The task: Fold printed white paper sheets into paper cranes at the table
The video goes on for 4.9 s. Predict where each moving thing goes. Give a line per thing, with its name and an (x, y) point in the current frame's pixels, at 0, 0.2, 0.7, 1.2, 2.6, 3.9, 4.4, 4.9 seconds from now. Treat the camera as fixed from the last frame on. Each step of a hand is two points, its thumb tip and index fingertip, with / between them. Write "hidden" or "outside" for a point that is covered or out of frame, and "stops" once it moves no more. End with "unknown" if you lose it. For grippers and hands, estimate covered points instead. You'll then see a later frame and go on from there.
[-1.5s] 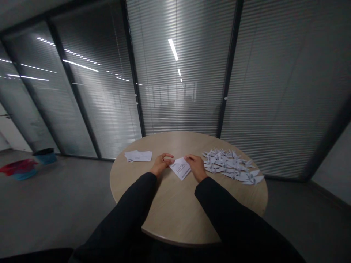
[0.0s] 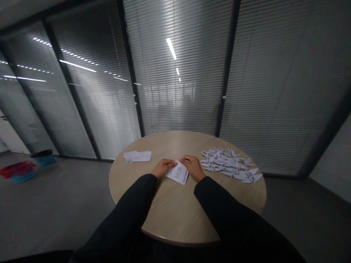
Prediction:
folded printed white paper sheet: (178, 173) (179, 172) (190, 159) (178, 174) (172, 162) (176, 163) stops
left hand: (179, 164)/(178, 168) (178, 164)/(177, 168) (177, 163)/(177, 166) (180, 169)/(178, 173) (173, 159)/(173, 164) (179, 167)/(181, 167) stops
right hand: (179, 159)/(178, 162) (181, 157)/(180, 159) (196, 148)/(195, 150) (178, 160)/(178, 164) (179, 172)/(174, 167) (178, 164)/(181, 153) stops

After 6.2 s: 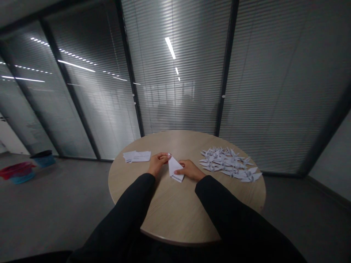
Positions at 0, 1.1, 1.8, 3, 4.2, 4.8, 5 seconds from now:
folded printed white paper sheet: (175, 169) (174, 173) (173, 171) (175, 164) (177, 161) (181, 168) (182, 167)
left hand: (171, 157)/(170, 156) (168, 153)/(165, 161) (169, 153)/(168, 160) (171, 156)/(173, 158) (174, 158)/(170, 161) (179, 162)/(175, 165) (179, 162)/(175, 165)
right hand: (174, 174)/(174, 168) (173, 178)/(173, 176) (172, 176)/(172, 173) (173, 169)/(173, 166) (174, 165)/(175, 163) (179, 157)/(180, 160) (180, 156)/(182, 159)

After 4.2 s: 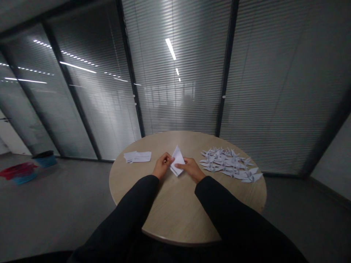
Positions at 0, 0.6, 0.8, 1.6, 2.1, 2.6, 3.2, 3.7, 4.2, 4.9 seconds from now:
folded printed white paper sheet: (177, 161) (181, 168) (182, 167) (181, 168) (181, 168) (182, 171) (182, 167) (179, 166) (177, 170) (177, 168)
left hand: (174, 158)/(171, 162) (179, 162)/(176, 165) (180, 162)/(175, 165) (176, 160)/(176, 161) (179, 163)/(177, 166) (180, 166)/(176, 170) (181, 175)/(180, 155) (175, 159)/(177, 159) (176, 163)/(174, 166) (176, 161)/(170, 168)
right hand: (174, 165)/(175, 163) (179, 157)/(181, 160) (180, 156)/(182, 159) (178, 157)/(179, 160) (178, 158)/(179, 162) (193, 150)/(193, 151) (186, 152)/(185, 154) (185, 154)/(184, 154) (181, 161)/(184, 154) (184, 163)/(182, 155)

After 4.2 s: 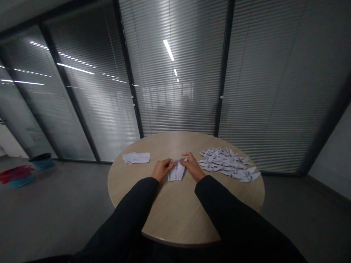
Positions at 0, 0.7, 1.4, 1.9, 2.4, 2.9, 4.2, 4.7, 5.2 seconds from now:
left hand: (176, 163)/(173, 167) (175, 162)/(170, 169) (174, 161)/(172, 167) (172, 158)/(169, 165) (171, 157)/(168, 163) (170, 157)/(167, 164) (173, 160)/(169, 166) stops

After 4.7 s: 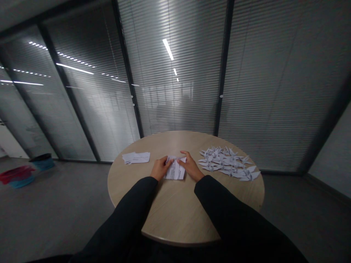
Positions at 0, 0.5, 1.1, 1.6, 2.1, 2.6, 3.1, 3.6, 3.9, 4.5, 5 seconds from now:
left hand: (173, 160)/(170, 166) (173, 160)/(170, 166) (172, 159)/(169, 165) (171, 158)/(168, 165) (171, 158)/(170, 162) (171, 157)/(171, 160) (170, 156)/(171, 161) (167, 156)/(168, 160) (165, 155)/(167, 159) (169, 156)/(169, 158) (171, 158)/(169, 160)
right hand: (178, 160)/(180, 152) (178, 161)/(178, 154) (177, 161)/(177, 156) (177, 161)/(176, 157) (177, 161)/(177, 155) (178, 160)/(179, 155) (179, 158)/(179, 152) (180, 160)/(173, 159) (176, 163)/(170, 162) (176, 165)/(170, 164) (174, 163)/(174, 164)

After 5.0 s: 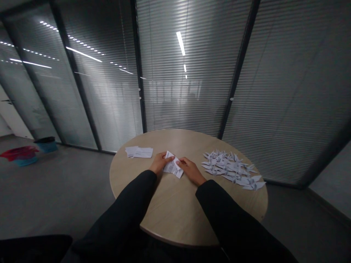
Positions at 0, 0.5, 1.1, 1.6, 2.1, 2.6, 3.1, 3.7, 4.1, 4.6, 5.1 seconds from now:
folded printed white paper sheet: (173, 167) (173, 167) (174, 168) (173, 170) (172, 170) (171, 171) (173, 172) (173, 173) (174, 176) (172, 169) (181, 166)
left hand: (175, 158)/(173, 158) (176, 158)/(175, 156) (176, 156)/(176, 159) (176, 153)/(175, 158) (172, 150)/(174, 158) (170, 150)/(169, 160) (177, 160)/(172, 164) (178, 163)/(175, 163) (178, 163)/(175, 164) (171, 154)/(171, 160) (174, 156)/(173, 160)
right hand: (177, 162)/(177, 163) (176, 164)/(176, 168) (176, 167)/(179, 171) (176, 167)/(178, 171) (175, 168)/(178, 173) (174, 170)/(176, 174) (175, 170)/(177, 174) (175, 172)/(178, 176) (175, 167)/(175, 172) (178, 164)/(177, 169) (186, 156)/(185, 159)

